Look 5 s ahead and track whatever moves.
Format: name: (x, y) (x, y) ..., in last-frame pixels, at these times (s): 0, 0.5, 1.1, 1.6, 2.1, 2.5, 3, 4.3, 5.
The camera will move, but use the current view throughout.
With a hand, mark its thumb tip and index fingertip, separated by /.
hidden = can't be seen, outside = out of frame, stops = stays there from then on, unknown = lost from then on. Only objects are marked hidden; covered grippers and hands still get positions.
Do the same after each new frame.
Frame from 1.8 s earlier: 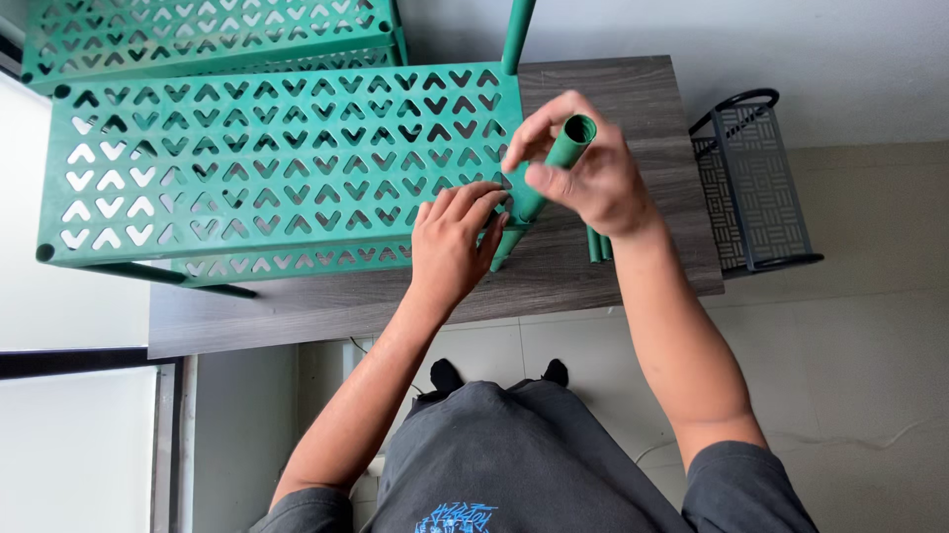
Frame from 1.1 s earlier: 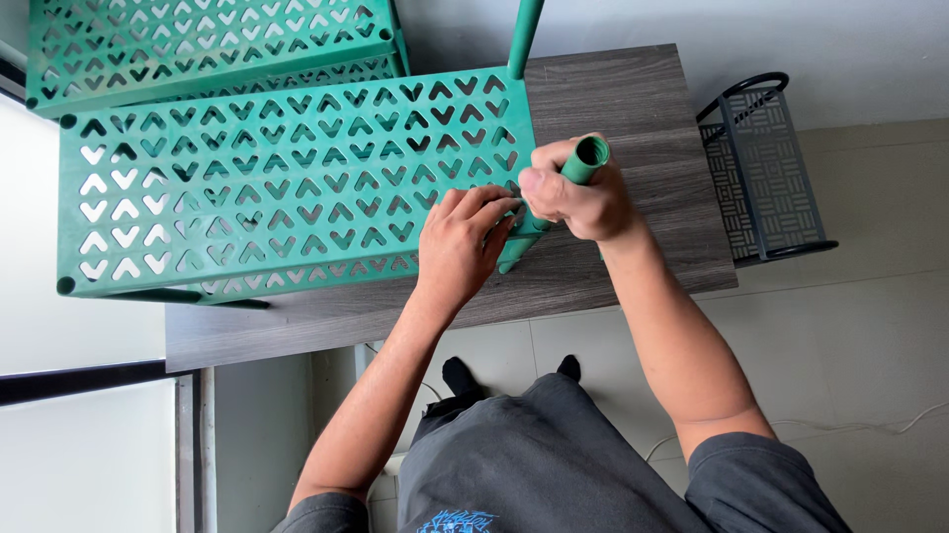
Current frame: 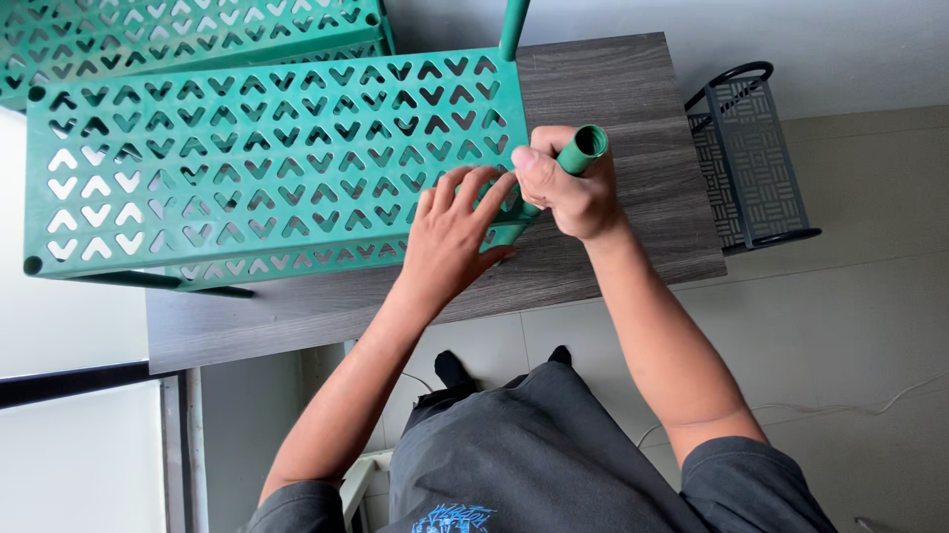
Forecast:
green plastic tube: (564, 170) (577, 173) (569, 174) (585, 188) (640, 212) (555, 277) stops
green plastic tube: (621, 236) (621, 236) (621, 236) (621, 236) (621, 236) (621, 236) (621, 236) (598, 296) (535, 422)
green plastic tube: (626, 198) (626, 198) (626, 198) (626, 198) (626, 198) (626, 198) (703, 261) (623, 350) (426, 435)
left hand: (503, 250)/(512, 174) (485, 205)/(506, 157) (485, 211)/(499, 165) (483, 211)/(502, 163) (525, 257)/(530, 230) (537, 292)/(548, 278) (545, 310)/(549, 295) (529, 289)/(517, 276) (462, 310)/(464, 305)
right hand: (525, 150)/(560, 185) (522, 186)/(567, 209) (515, 188)/(546, 217) (522, 174)/(553, 212) (548, 202)/(565, 186) (593, 237)/(597, 233) (574, 261)/(588, 255) (602, 293)/(597, 287) (492, 318)/(489, 302)

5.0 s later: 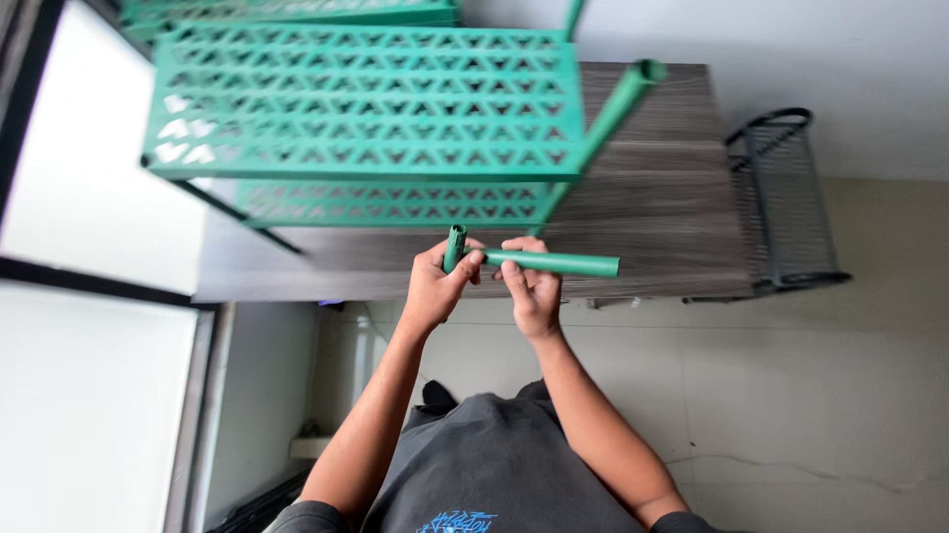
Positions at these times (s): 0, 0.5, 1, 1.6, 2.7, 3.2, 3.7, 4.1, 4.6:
green plastic tube: (611, 121) (611, 121) (701, 82) (738, 106) hidden hidden hidden hidden hidden
green plastic tube: (549, 262) (347, 194) (504, 136) (500, 137) (190, 118) outside outside outside outside
green plastic tube: (451, 259) (240, 243) (316, 169) (354, 156) (9, 63) outside outside outside outside
green two-tier rack with long legs: (363, 107) (363, 107) (421, 85) (475, 86) (517, 116) stops
left hand: (480, 254)/(482, 252) (263, 202)/(270, 203) (357, 150)/(346, 141) (407, 160)/(381, 136) (212, 97)/(231, 96) (276, 38)/(290, 25) (301, 31)/(321, 28) (300, 33)/(324, 37) (299, 47)/(315, 45)
right hand: (508, 263)/(507, 249) (412, 201)/(398, 194) (537, 162)/(526, 153) (510, 167)/(503, 162) (299, 158)/(302, 168) outside outside outside outside

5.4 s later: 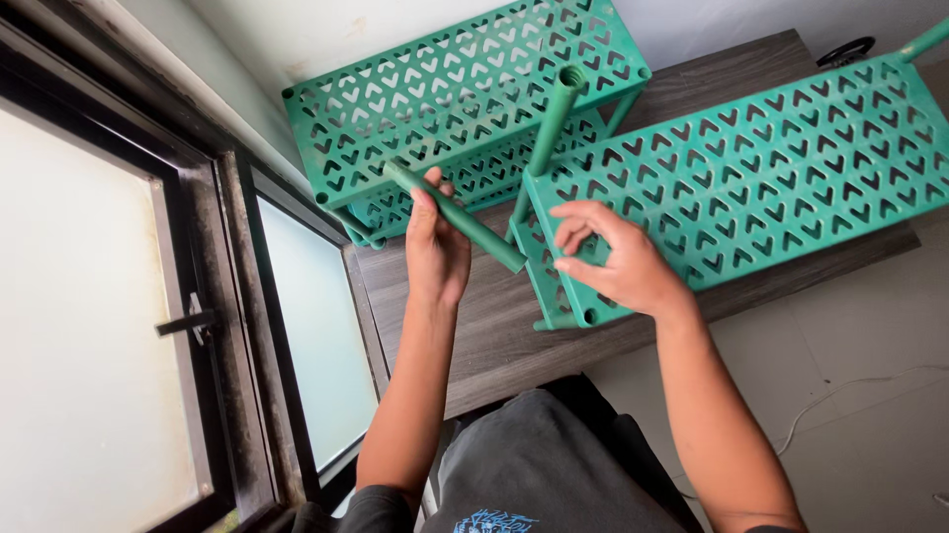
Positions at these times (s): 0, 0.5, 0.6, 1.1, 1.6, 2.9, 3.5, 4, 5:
green plastic tube: (455, 216) (688, 208) (675, 216) (594, 268) (595, 246) (588, 272) (572, 244) (506, 251) hidden
green two-tier rack with long legs: (741, 185) (741, 185) (741, 185) (741, 185) (741, 185) (741, 185) (741, 185) (735, 187) (921, 160)
left hand: (418, 192)/(438, 173) (546, 253)/(574, 255) (553, 265)/(567, 261) (579, 290)/(582, 276) (576, 291)/(581, 274) (576, 294)/(581, 284) (617, 339)/(623, 341) (624, 290)/(600, 275) (803, 183)/(779, 189)
right hand: (562, 263)/(557, 211) (754, 229)/(720, 215) (749, 228)/(712, 220) (654, 331)/(625, 297) (626, 313)/(626, 306) (596, 295)/(621, 320) (796, 281)/(787, 285) (790, 296)/(802, 282) (943, 284)/outside

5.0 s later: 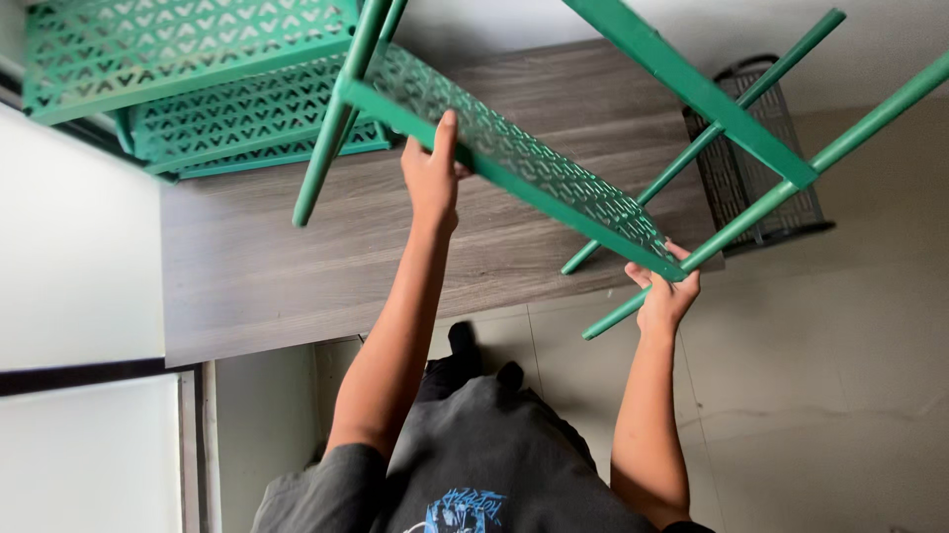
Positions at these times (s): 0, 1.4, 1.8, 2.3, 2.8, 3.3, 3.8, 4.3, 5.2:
green plastic tube: (882, 116) (789, 195) (816, 211) (802, 193) stops
green two-tier rack with long legs: (608, 126) (625, 140) (645, 135) (650, 122) stops
green two-tier rack with short feet: (193, 52) (193, 52) (193, 52) (193, 52) (193, 52) (193, 52) (211, 4) outside (281, 151)
left hand: (447, 115)/(452, 126) (570, 269)/(559, 259) (589, 263)/(578, 256) (536, 236)/(529, 219) (359, 198)/(367, 190) (278, 141)/(278, 148) (291, 128)/(287, 135) (292, 129)/(281, 123) (354, 248)/(330, 217)
right hand: (651, 260)/(667, 247) (650, 237)/(641, 242) (658, 229)/(643, 231) (698, 226)/(693, 230) (447, 182)/(443, 173) (408, 103)/(432, 83) (419, 98)/(427, 96) (455, 139)/(457, 134) (431, 283)/(449, 260)

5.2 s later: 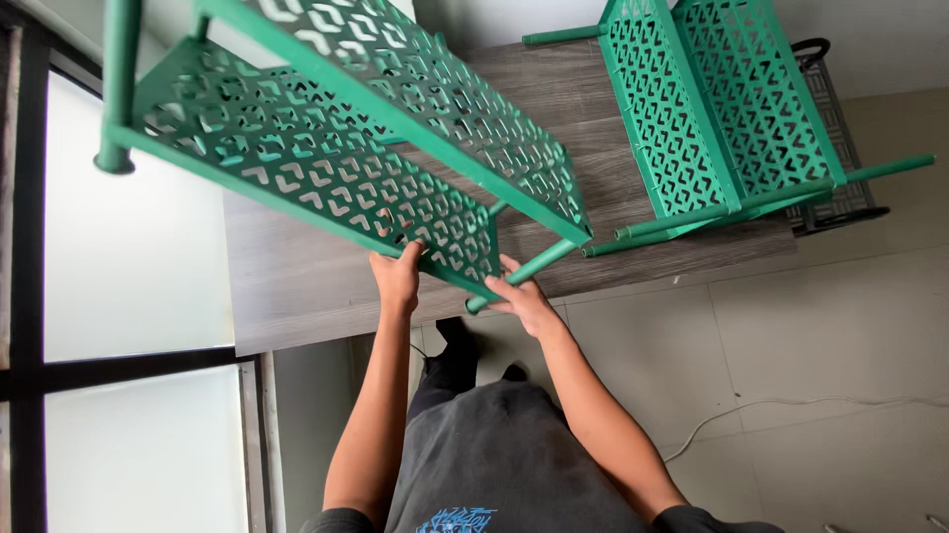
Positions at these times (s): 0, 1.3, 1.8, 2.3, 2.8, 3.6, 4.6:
green plastic tube: (887, 169) (887, 169) (887, 169) (887, 169) (899, 155) (861, 188) (852, 178)
green two-tier rack with long legs: (712, 111) (712, 111) (712, 111) (712, 111) (722, 97) (693, 125) (692, 103)
green two-tier rack with short feet: (371, 141) (494, 228) (497, 215) (477, 185) (465, 156) (489, 157) (488, 111)
left hand: (419, 241)/(392, 210) (444, 246)/(439, 241) (449, 239)/(443, 232) (422, 234)/(416, 230) (416, 219)/(411, 216) (446, 199)/(440, 195) (430, 195)/(423, 185)
right hand: (490, 276)/(503, 253) (611, 303)/(587, 307) (590, 280)/(571, 271) (634, 240)/(622, 237) (656, 205)/(662, 204) (614, 232)/(605, 226) (535, 195)/(545, 168)

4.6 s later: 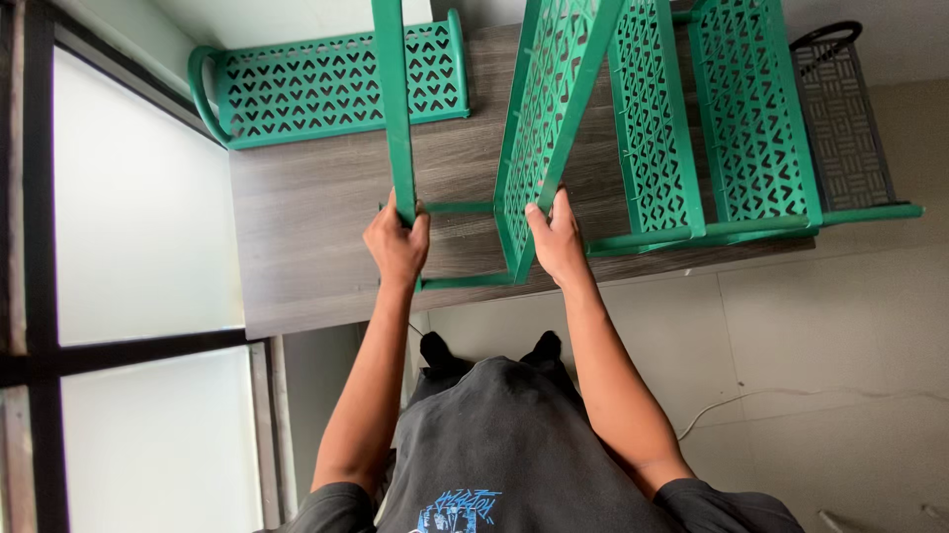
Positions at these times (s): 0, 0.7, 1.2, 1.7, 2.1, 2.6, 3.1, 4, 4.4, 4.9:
green two-tier rack with short feet: (482, 126) (573, 86) (574, 85) (503, 137) stops
green shelf with curved handles: (334, 86) (334, 86) (334, 86) (334, 86) (334, 86) (325, 69) (177, 6) (87, 73) (46, 77) (62, 84)
left hand: (422, 208)/(414, 197) (493, 190)/(477, 148) (470, 210)/(446, 164) (292, 174)/(284, 158) (237, 134)/(240, 128) (243, 111)/(247, 117) (151, 52)/(133, 39) (91, 136)/(50, 110) (79, 150)/(47, 134) (173, 200)/(163, 198)
right hand: (531, 209)/(543, 180) (570, 185)/(618, 161) (502, 233)/(505, 218) (377, 164)/(376, 157) (328, 78)/(341, 89) (335, 88)/(328, 86) (285, 109)/(278, 124) (183, 182)/(179, 140) (182, 198)/(182, 164) (246, 181)/(248, 161)

